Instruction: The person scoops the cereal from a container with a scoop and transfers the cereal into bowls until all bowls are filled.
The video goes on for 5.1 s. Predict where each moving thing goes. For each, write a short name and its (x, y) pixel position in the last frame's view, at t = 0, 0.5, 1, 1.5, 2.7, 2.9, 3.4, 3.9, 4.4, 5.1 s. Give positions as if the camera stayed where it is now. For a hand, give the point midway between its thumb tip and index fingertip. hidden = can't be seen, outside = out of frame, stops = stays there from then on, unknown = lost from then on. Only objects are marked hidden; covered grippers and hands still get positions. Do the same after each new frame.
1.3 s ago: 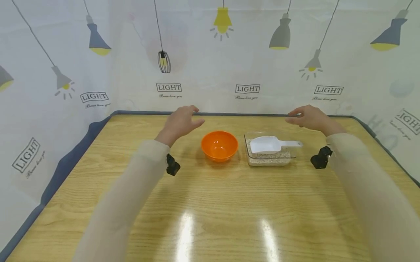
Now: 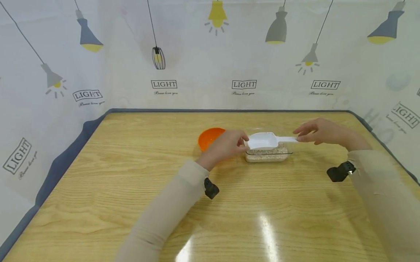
white plastic scoop: (270, 140) (269, 141) (270, 140) (273, 139) (288, 134) (287, 134) (282, 136) (276, 139) (274, 140) (271, 141)
right hand: (292, 136) (287, 139) (287, 139) (292, 138) (306, 125) (305, 125) (299, 129) (294, 134) (288, 137) (285, 138)

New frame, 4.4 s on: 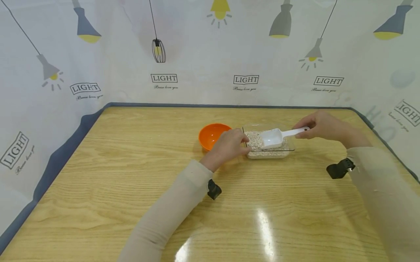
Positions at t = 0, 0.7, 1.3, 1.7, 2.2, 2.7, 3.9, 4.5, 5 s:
white plastic scoop: (276, 137) (273, 138) (270, 138) (273, 137) (277, 137) (281, 136) (284, 132) (282, 126) (276, 121)
left hand: (249, 145) (249, 145) (249, 145) (250, 145) (250, 145) (249, 145) (233, 136) (216, 132) (202, 131)
right hand: (290, 134) (287, 136) (286, 136) (290, 136) (293, 137) (297, 136) (303, 133) (301, 128) (293, 123)

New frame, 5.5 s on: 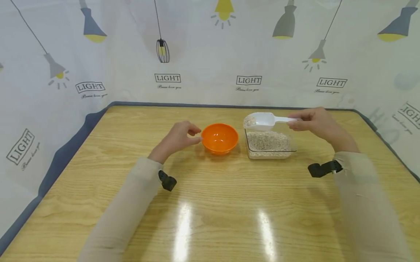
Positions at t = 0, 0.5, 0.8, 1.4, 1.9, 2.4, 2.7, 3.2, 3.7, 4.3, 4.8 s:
white plastic scoop: (268, 120) (255, 123) (251, 126) (243, 131) (241, 129) (236, 128) (234, 128) (233, 129) (232, 129) (234, 122) (245, 116)
right hand: (285, 121) (272, 123) (268, 125) (260, 128) (257, 126) (251, 123) (248, 122) (245, 121) (241, 121) (246, 115) (261, 112)

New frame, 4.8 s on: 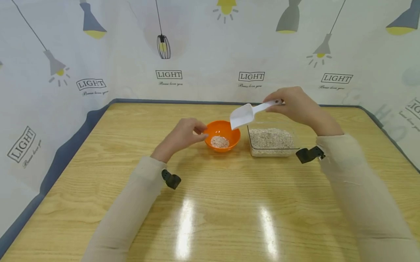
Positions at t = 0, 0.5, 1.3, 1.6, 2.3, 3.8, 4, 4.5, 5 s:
white plastic scoop: (247, 114) (267, 110) (285, 115) (288, 119) (293, 124) (298, 131) (295, 133) (292, 136) (289, 138)
left hand: (209, 134) (225, 131) (249, 137) (251, 138) (251, 144) stops
right hand: (264, 109) (284, 107) (302, 112) (305, 114) (307, 118) (309, 123) (306, 126) (304, 133) (303, 135)

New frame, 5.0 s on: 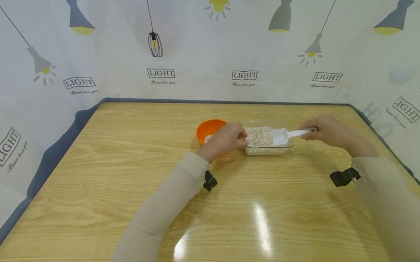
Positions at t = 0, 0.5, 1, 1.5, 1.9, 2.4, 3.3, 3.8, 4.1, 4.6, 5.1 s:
white plastic scoop: (282, 136) (283, 136) (284, 136) (283, 137) (284, 136) (286, 133) (289, 130) (287, 126) (285, 124) (277, 120) (269, 117)
left hand: (244, 143) (243, 143) (242, 141) (243, 143) (243, 143) (245, 144) (246, 139) (239, 134) (234, 132) (223, 131) (210, 130)
right hand: (295, 134) (297, 136) (299, 136) (299, 137) (301, 137) (303, 136) (306, 133) (304, 130) (302, 127) (294, 124) (286, 120)

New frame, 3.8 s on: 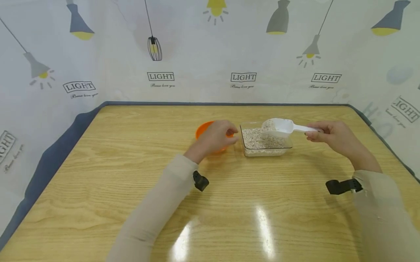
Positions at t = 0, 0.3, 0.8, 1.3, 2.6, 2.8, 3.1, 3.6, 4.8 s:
white plastic scoop: (285, 127) (283, 125) (275, 121) (267, 119) (247, 123) (245, 124) (243, 126) (241, 126) (239, 123)
left hand: (238, 136) (232, 134) (221, 133) (209, 131) (199, 137) stops
right hand: (302, 130) (300, 128) (292, 125) (284, 121) (265, 124) (263, 124) (260, 125) (257, 124) (253, 118)

